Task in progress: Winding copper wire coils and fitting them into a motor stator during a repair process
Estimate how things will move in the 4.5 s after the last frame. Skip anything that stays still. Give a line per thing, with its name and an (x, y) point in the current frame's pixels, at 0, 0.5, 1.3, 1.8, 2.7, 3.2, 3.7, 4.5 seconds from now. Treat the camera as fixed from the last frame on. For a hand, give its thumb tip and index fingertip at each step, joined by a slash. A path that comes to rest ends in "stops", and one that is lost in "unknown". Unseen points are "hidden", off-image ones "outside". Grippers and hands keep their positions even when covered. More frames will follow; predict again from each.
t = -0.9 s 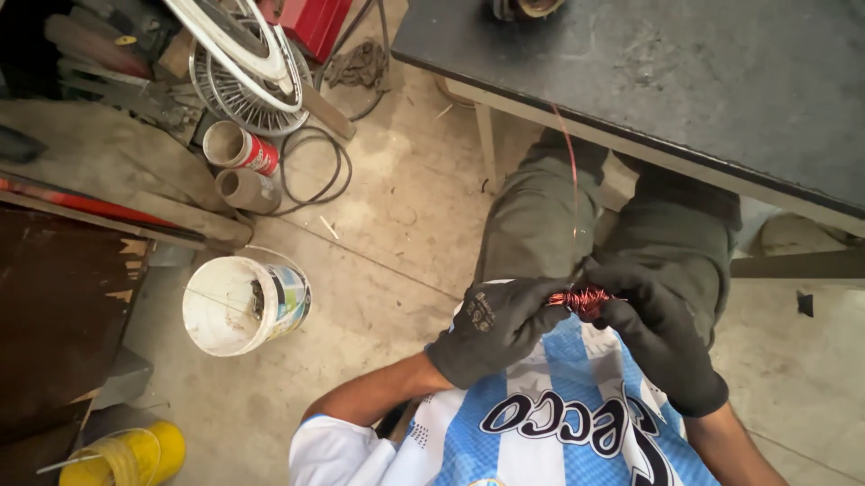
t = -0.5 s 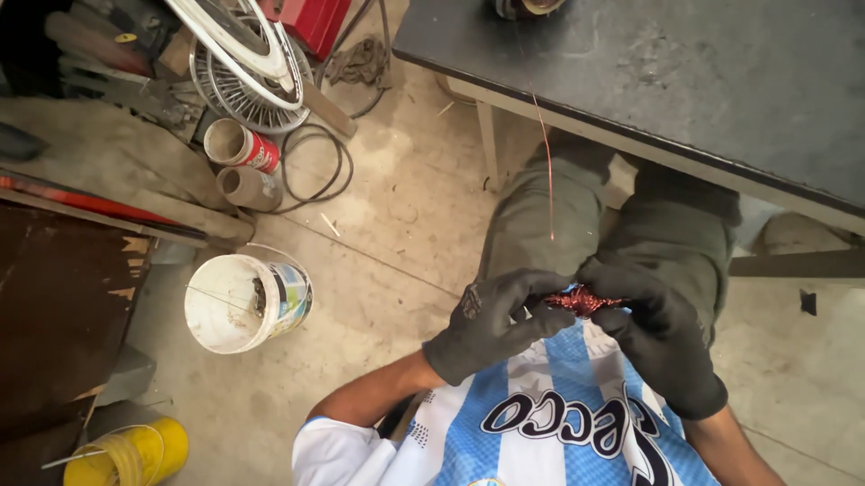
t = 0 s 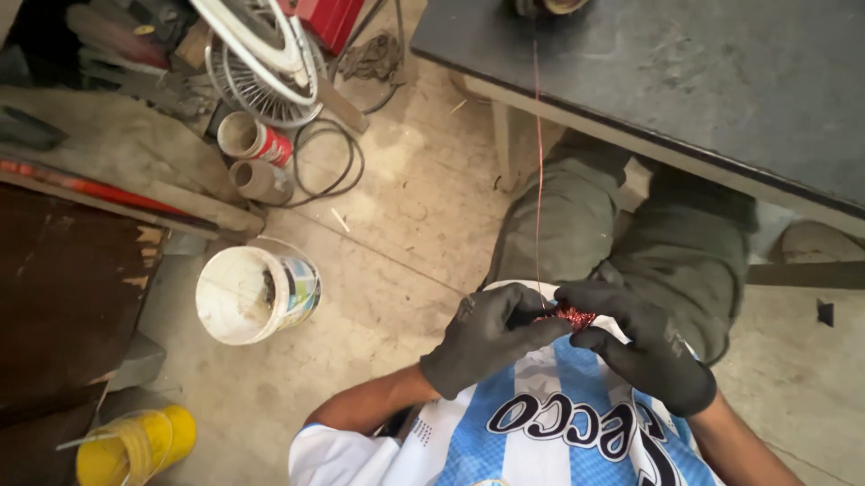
small copper wire bundle: (573, 317) (541, 314) (526, 278) (509, 267) (535, 259) (557, 235) (583, 216) (608, 173)
left hand: (566, 326)/(545, 320) (533, 323)/(522, 306) (521, 313)/(505, 297) (496, 280)/(480, 263) (529, 270)/(527, 259) (528, 241)/(551, 218) (530, 203)/(580, 188) (581, 163)/(588, 149)
right hand: (567, 335)/(564, 288) (543, 330)/(539, 292) (535, 279)/(513, 264) (509, 270)/(496, 245) (555, 250)/(568, 232) (584, 245)/(585, 230) (622, 208)/(615, 227) (630, 211)/(600, 150)

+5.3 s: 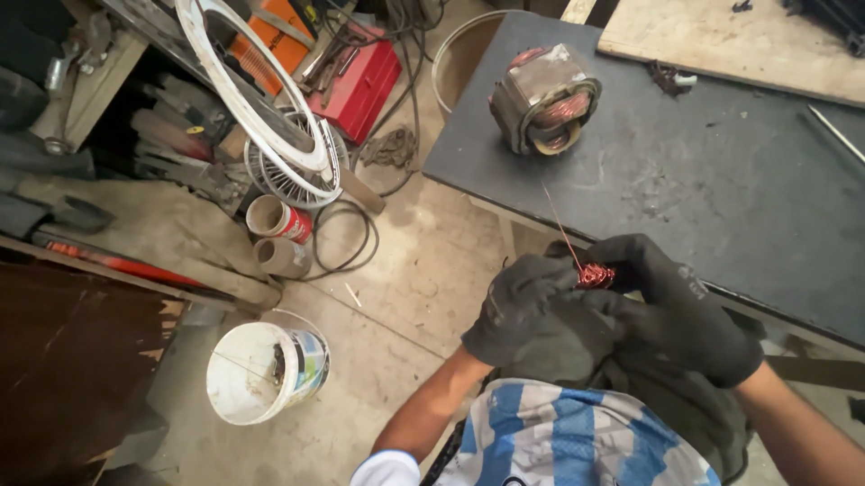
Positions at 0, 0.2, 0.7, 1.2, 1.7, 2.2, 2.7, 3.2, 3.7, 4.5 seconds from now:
small copper wire bundle: (595, 275) (579, 267) (559, 248) (560, 228) (567, 206) (564, 196) (535, 213) (575, 182) (576, 138) (688, 344)
left hand: (567, 301)/(573, 276) (556, 296)/(562, 277) (538, 264)/(546, 242) (541, 244)/(537, 213) (542, 218)/(531, 215) (554, 230)/(547, 226) (516, 211)/(521, 217) (476, 90)/(473, 93) (485, 91)/(493, 60) (484, 101)/(496, 87)
right hand: (592, 301)/(591, 262) (593, 269)/(572, 249) (559, 281)/(566, 215) (556, 245)/(550, 215) (554, 235)/(583, 167) (551, 219)/(548, 165) (539, 232)/(540, 192) (547, 207)/(572, 186) (550, 142)/(572, 132) (655, 358)/(663, 319)

